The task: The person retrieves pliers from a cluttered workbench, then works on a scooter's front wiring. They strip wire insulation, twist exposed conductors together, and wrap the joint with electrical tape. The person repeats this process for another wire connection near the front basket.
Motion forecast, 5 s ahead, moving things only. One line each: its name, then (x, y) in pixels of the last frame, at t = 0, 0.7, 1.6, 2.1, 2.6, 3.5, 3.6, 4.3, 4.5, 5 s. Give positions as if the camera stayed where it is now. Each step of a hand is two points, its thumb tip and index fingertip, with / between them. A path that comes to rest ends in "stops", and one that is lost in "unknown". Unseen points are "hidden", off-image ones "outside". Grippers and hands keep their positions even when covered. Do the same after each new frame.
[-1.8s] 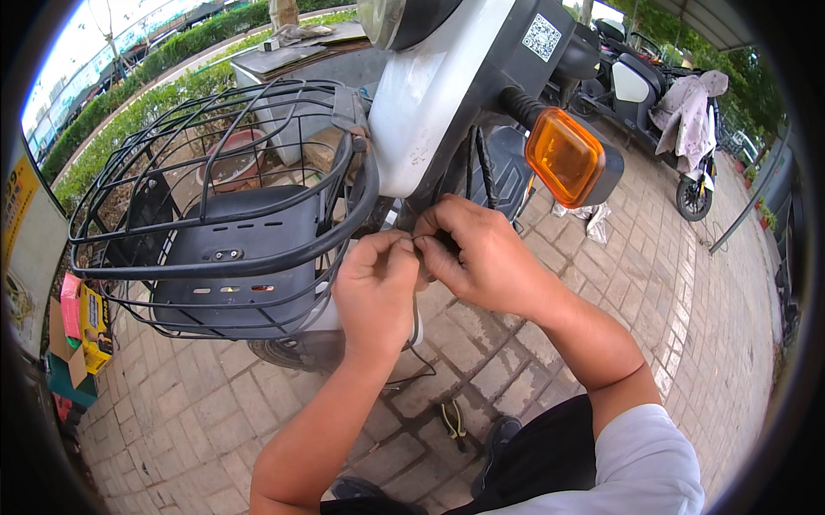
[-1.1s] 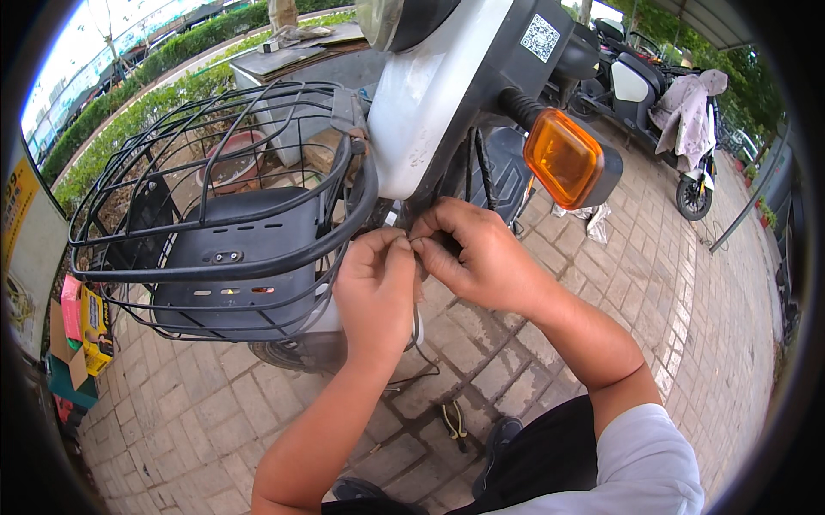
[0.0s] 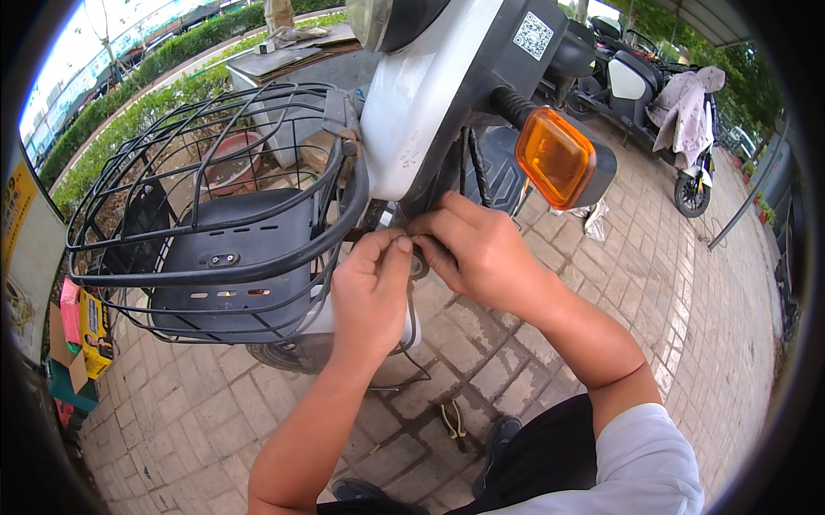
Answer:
left hand: (406, 237)/(410, 243) (400, 251)/(400, 237) (399, 257)/(399, 236) (407, 259)/(406, 242) (407, 261)/(409, 242) (416, 260)/(416, 236) (417, 260)/(416, 236) (405, 273)/(408, 239) (403, 273)/(405, 237) (413, 242)/(411, 239)
right hand: (424, 245)/(430, 234) (435, 240)/(429, 218) (424, 238)/(425, 223) (409, 231)/(432, 231) (423, 241)/(426, 221) (432, 249)/(430, 228) (434, 250)/(430, 228) (423, 247)/(425, 235) (420, 256)/(412, 225) (432, 271)/(431, 224)

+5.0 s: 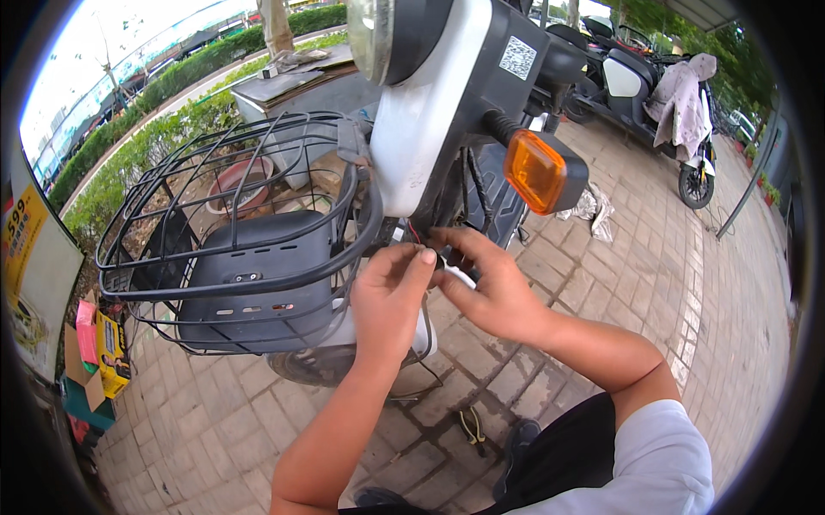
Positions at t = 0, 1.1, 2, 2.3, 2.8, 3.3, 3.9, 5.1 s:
black electrical tape roll: (438, 263) (465, 265) (428, 439) (464, 363) (466, 269) (449, 286) (444, 284) (460, 283)
thin black cable with red lead: (421, 245) (434, 249) (425, 240) (429, 250) (419, 254) (406, 255) (398, 253) (404, 261)
left hand: (423, 254)/(422, 251) (429, 258)/(434, 253) (426, 235)/(435, 238) (429, 254)/(436, 260) (420, 257)/(422, 256) (400, 260)/(399, 254) (391, 265)/(403, 250) (426, 301)/(428, 294)
right hand: (443, 279)/(439, 236) (449, 296)/(453, 236) (427, 398)/(438, 370) (448, 382)/(439, 348) (454, 284)/(431, 246) (443, 300)/(414, 247) (429, 306)/(393, 258) (471, 304)/(467, 286)

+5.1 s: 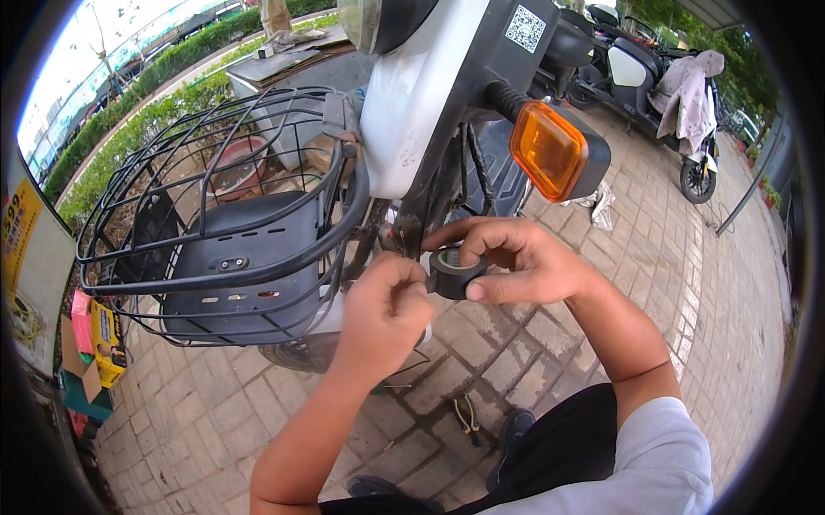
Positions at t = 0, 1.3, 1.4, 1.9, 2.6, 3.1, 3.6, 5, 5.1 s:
black electrical tape roll: (456, 272) (426, 238) (425, 238) (428, 237) (437, 233) (440, 234) hidden (419, 293) (431, 285)
thin black cable with red lead: (397, 246) (400, 253) (401, 252) (404, 254) (403, 231) (407, 229) (401, 241) hidden hidden
left hand: (420, 289)/(422, 282) (391, 253)/(395, 230) (392, 254)/(393, 230) (394, 264)/(395, 237) (398, 237)/(407, 227) (405, 236)/(398, 227) (398, 230)/(401, 231) (394, 231)/(403, 238) (387, 234)/(394, 239)
right hand: (468, 295)/(464, 275) (426, 251)/(424, 224) (426, 252)/(426, 225) (431, 253)/(427, 226) (440, 254)/(437, 224) (447, 257)/(441, 229) (437, 265)/(440, 234) (421, 291)/(433, 243) (420, 347)/(430, 300)

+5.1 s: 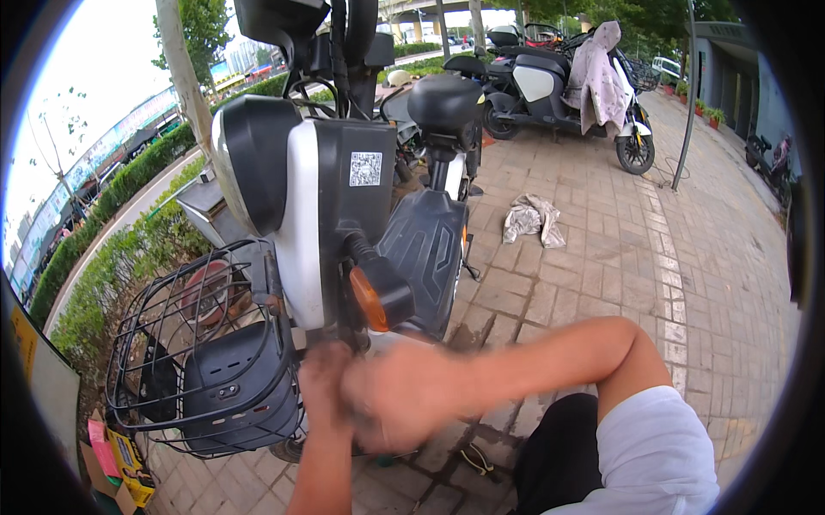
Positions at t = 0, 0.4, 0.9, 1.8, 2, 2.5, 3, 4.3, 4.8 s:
black electrical tape roll: (367, 379) (387, 348) (359, 366) (357, 347) (364, 354) (362, 362) (377, 362) (387, 364) (418, 433)
thin black cable with red lead: hidden (339, 341) (341, 349) (344, 341) (347, 344) (349, 336) (352, 341) (358, 358) (340, 355)
left hand: (333, 343)/(341, 344) (326, 349)/(343, 342) (339, 364)/(335, 342) (359, 370)/(341, 349) (351, 365)/(346, 348) (346, 343)/(350, 337) (346, 346)/(344, 338) (345, 337)/(344, 342) (322, 348)/(335, 340)
right hand: (372, 423)/(371, 388) (385, 352)/(376, 347) (346, 344)/(344, 345) (349, 348)/(353, 347) (352, 352)/(361, 349) (358, 358)/(361, 348) (365, 366)/(367, 360) (368, 375)/(371, 373) (418, 440)/(421, 440)

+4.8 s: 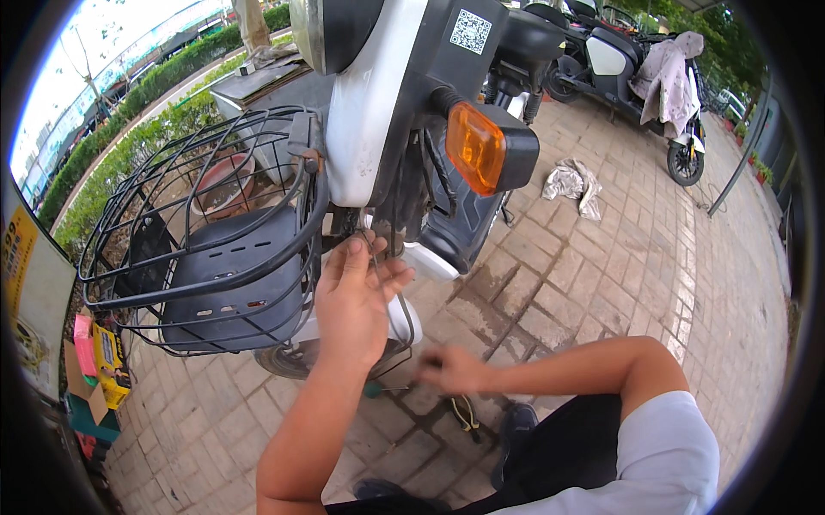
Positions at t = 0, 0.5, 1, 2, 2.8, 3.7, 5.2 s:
black electrical tape roll: (442, 380) (443, 425) stops
thin black cable with red lead: (371, 254) (359, 234) (378, 231) (361, 246) (362, 245) (359, 235) (352, 236)
left hand: (352, 241)/(369, 236) (359, 235)/(369, 217) (380, 221)/(382, 213) (351, 260)/(342, 222) (360, 263)/(346, 223) (366, 276)/(352, 216) (356, 280)/(338, 250)
right hand: (420, 376)/(422, 377) (441, 397)/(445, 388) (378, 267)/(373, 269) (371, 253)/(376, 249) (374, 243)/(374, 257) (369, 243)/(375, 237) (366, 217)/(351, 231)

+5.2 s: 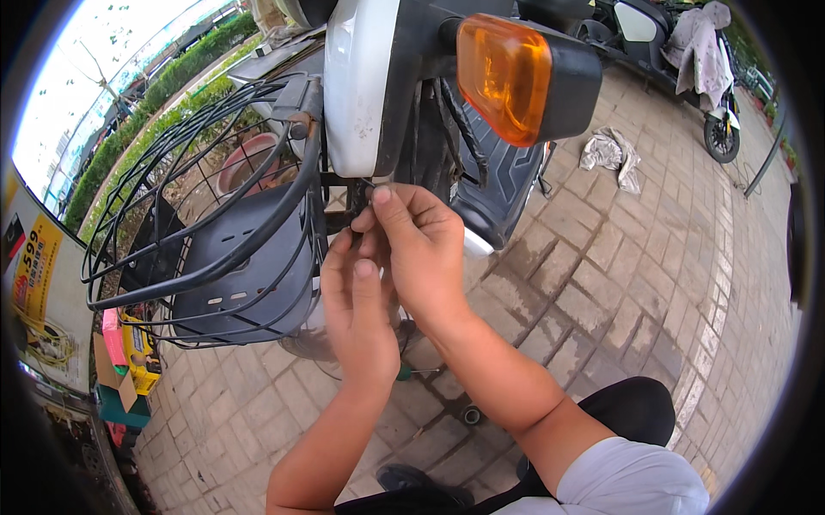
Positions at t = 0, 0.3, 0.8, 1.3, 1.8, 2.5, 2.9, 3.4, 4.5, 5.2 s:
thin black cable with red lead: (367, 212) (373, 229) (363, 207) (372, 222) (369, 213) (363, 203) (361, 212) (386, 196) (355, 185) (381, 212)
left hand: (372, 264)/(355, 229) (375, 263)/(385, 262) (387, 258)/(403, 263) (381, 242)/(396, 236) (378, 243)/(391, 237) (384, 272)/(395, 260) (380, 248)/(386, 232) (391, 241)/(378, 193) (386, 255)/(383, 238) (382, 247)/(369, 217)
right hand: (381, 190)/(366, 207) (381, 191)/(363, 194) (363, 197)/(363, 202) (372, 201)/(371, 211) (370, 205)/(370, 224) (363, 199)/(374, 226) (364, 205)/(366, 217) (405, 196)/(389, 196) (360, 190)/(370, 200) (384, 198)/(388, 203)

